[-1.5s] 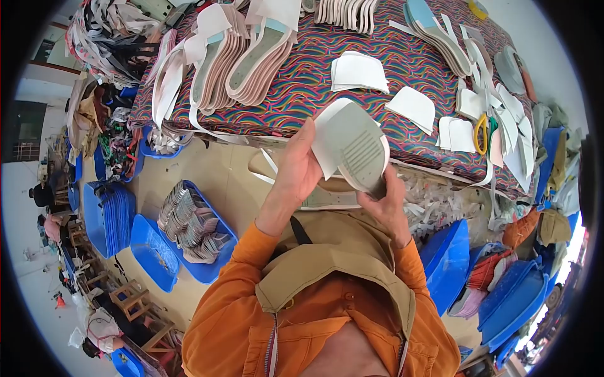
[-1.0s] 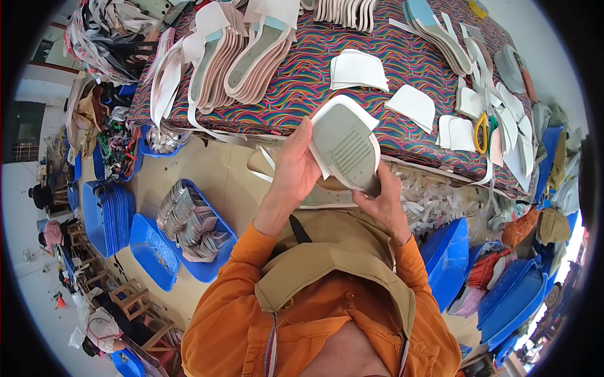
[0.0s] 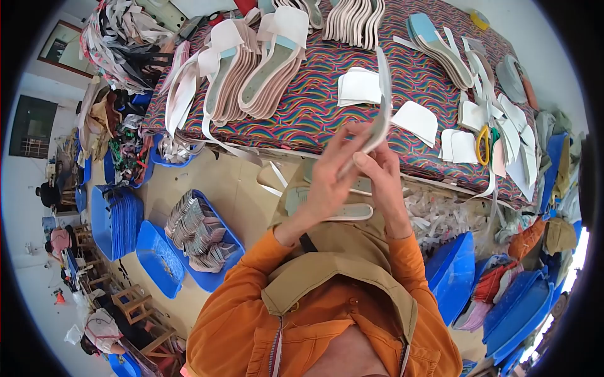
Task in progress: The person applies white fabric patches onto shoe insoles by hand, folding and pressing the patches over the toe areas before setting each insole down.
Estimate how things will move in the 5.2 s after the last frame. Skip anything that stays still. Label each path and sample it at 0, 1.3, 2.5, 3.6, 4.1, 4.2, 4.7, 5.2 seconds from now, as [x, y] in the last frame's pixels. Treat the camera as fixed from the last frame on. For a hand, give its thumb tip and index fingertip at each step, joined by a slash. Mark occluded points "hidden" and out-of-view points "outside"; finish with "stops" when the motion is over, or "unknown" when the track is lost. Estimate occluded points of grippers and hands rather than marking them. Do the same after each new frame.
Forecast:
grey-green insole: [379, 118] [264, 67] stops
white fabric patch: [383, 74] [283, 27] stops
grey-green insole: [355, 183] [355, 183] [341, 177] [350, 174] [344, 164] [345, 165] [341, 160] [368, 109]
white fabric patch: [416, 122] [424, 117] [302, 115] [316, 136] [335, 124] [335, 124] [333, 123] [369, 62]
left hand: [364, 165]/[364, 131] [411, 120]/[416, 97] [296, 128]/[291, 107] [286, 130]/[311, 124] [298, 133]/[330, 128] [299, 133]/[330, 128] [291, 134]/[329, 129] [355, 155]/[347, 114]
right hand: [359, 155]/[356, 133] [424, 128]/[434, 109] [359, 194]/[359, 180] [345, 207]/[364, 183] [339, 198]/[361, 174] [339, 198]/[361, 174] [346, 194]/[363, 163] [343, 138]/[350, 110]

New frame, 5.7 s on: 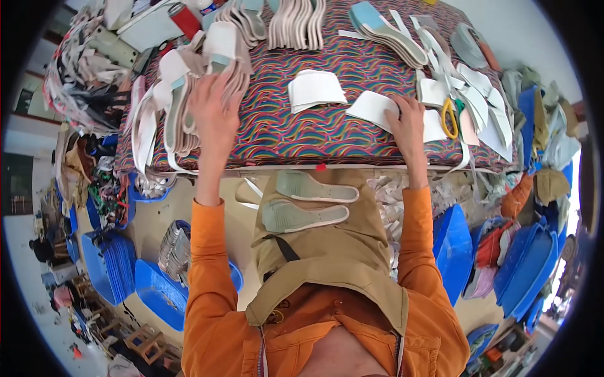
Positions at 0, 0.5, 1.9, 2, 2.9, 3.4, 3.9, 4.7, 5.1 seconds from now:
grey-green insole: [313, 188] [313, 188] [308, 188] [308, 192] [310, 164] [338, 140] [233, 72] [204, 87] [204, 87]
white fabric patch: [374, 108] [379, 109] [254, 147] [248, 148] [300, 126] [324, 107] [236, 28] [217, 41] [217, 41]
white fabric patch: hidden hidden [365, 114] [365, 114] [365, 114] [365, 114] [365, 114] [377, 105] [361, 108]
left hand: [237, 95]/[231, 74] [371, 106]/[374, 87] [239, 157]/[238, 140] [232, 159]/[233, 142] [261, 147]/[282, 128] [287, 171]/[310, 152] [232, 114]/[223, 91] [371, 102]/[374, 90] [350, 118]/[348, 103]
right hand: [391, 110]/[395, 97] [384, 115]/[389, 96] [327, 202]/[323, 182] [335, 209]/[331, 187] [327, 202]/[332, 173] [330, 191]/[337, 157] [363, 125]/[366, 111] [385, 111]/[388, 99] [378, 124]/[384, 110]

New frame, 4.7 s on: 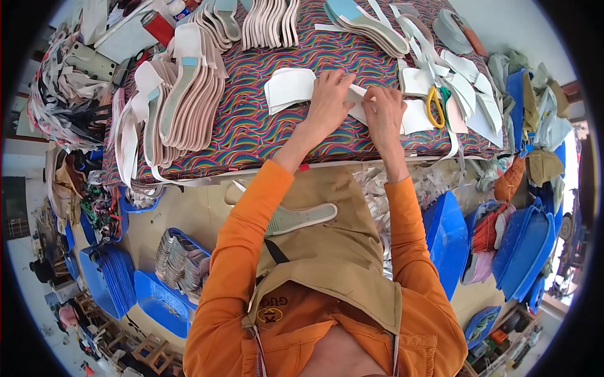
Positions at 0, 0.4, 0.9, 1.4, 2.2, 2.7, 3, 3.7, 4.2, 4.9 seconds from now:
grey-green insole: [298, 218] [298, 218] [279, 219] [291, 178] [287, 171] [320, 115] [261, 104] [179, 93] stops
white fabric patch: [357, 100] [339, 105] [226, 156] [247, 153] [273, 135] [301, 77] [261, 45] [190, 39] stops
grey-green insole: hidden hidden hidden [287, 212] [287, 212] [287, 212] [287, 212] [287, 212] [287, 212] [298, 179]
white fabric patch: hidden hidden [350, 109] [350, 109] [350, 109] [350, 109] [350, 109] [353, 100] [306, 97] [238, 151]
left hand: [351, 96]/[353, 84] [328, 117]/[325, 100] [214, 165]/[223, 147] [227, 162]/[244, 146] [235, 159]/[262, 145] [298, 183]/[295, 151] [255, 148]/[244, 121] [342, 98]/[345, 83] [300, 104]/[297, 92] [212, 154]/[224, 132]
right hand: [366, 105]/[369, 92] [359, 119]/[365, 105] [301, 227]/[293, 209] [296, 218]/[305, 191] [301, 207]/[308, 180] [296, 171]/[306, 142] [316, 130]/[317, 110] [366, 104]/[371, 89] [355, 122]/[364, 109] [308, 215]/[310, 184]

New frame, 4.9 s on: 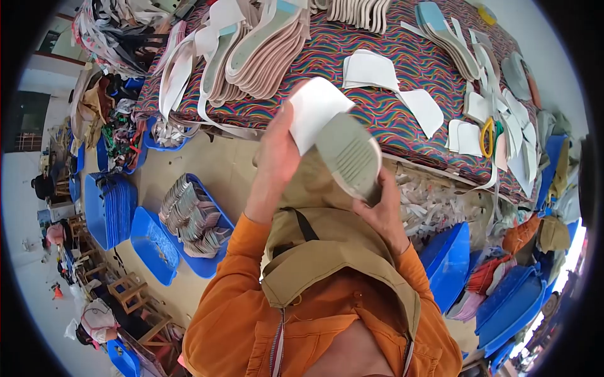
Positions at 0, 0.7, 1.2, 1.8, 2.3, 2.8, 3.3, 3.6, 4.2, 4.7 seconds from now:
grey-green insole: [351, 158] [358, 139] [355, 133] [334, 57] [269, 18] [258, 26] [258, 26] [272, 24] [268, 33] [265, 30]
white fabric patch: [316, 108] [355, 97] [351, 90] [342, 4] outside stops
stack of insoles with white toe patches: [268, 57] [268, 57] [268, 57] [268, 57] [268, 57] [268, 57] [268, 57] [281, 35] [278, 45] [275, 43]
left hand: [289, 102]/[305, 86] [318, 105]/[342, 91] [306, 111]/[340, 102] [312, 105]/[311, 69] [284, 29]/[290, 11] [335, 32]/[342, 20] [240, 42]/[227, 25] [269, 46]/[254, 24] [234, 43]/[219, 38] [230, 36]/[214, 41]
right hand: [354, 196]/[368, 166] [358, 179]/[378, 149] [361, 174]/[384, 137] [334, 105]/[346, 74] unknown

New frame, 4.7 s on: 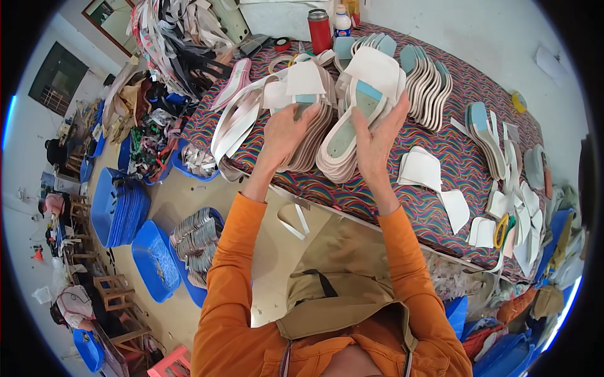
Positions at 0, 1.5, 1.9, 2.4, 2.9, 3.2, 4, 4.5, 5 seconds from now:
bunch of blue-toed insoles: [485, 138] [485, 138] [485, 130] [505, 150] [477, 166] [488, 175] [511, 168] [507, 156] [467, 200]
long white strip: [459, 125] [459, 125] [459, 125] [497, 123] [439, 148] [457, 156] [456, 194] [463, 212] [463, 212]
left hand: [316, 112]/[294, 106] [375, 137]/[370, 105] [373, 159]/[375, 136] [398, 180]/[401, 154] [456, 171]/[455, 158] [468, 165]/[471, 167] [466, 174]/[472, 177] [464, 169]/[469, 168] [459, 206]/[456, 185]
right hand: [355, 113]/[403, 94] [465, 139]/[464, 131] [483, 156]/[494, 143] [501, 174]/[496, 153] [466, 206]/[487, 180] [477, 210]/[500, 189] [496, 198]/[523, 185] [491, 184]/[515, 171] [460, 233]/[493, 214]

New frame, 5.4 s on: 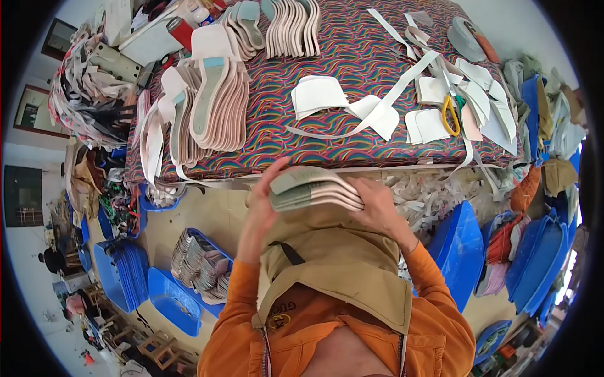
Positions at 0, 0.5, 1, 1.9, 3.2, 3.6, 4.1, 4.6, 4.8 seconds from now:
bunch of blue-toed insoles: [314, 190] [318, 203] [313, 199] [309, 201] [325, 199] [325, 199] [325, 199] [325, 199] [309, 202]
long white strip: [377, 111] [377, 111] [377, 111] [377, 111] [447, 53] [435, 58] stops
white fabric patch: [376, 115] [376, 115] [376, 115] [376, 115] [376, 115] [376, 115] [384, 114] [335, 106] [282, 116]
left hand: [285, 180]/[287, 160] [292, 133]/[295, 122] [313, 104]/[302, 84] [309, 95]/[308, 87] [335, 98]/[333, 88] [370, 115]/[368, 99] [375, 113]/[377, 100] [322, 110]/[325, 95] [266, 127]/[276, 110]
right hand: [347, 213]/[346, 182] [336, 215]/[340, 192] [325, 215]/[328, 190] [329, 215]/[324, 191] [469, 57]/[473, 50] [387, 120]/[394, 103] [391, 116]/[396, 97] [331, 212]/[325, 190] [331, 214]/[323, 192]

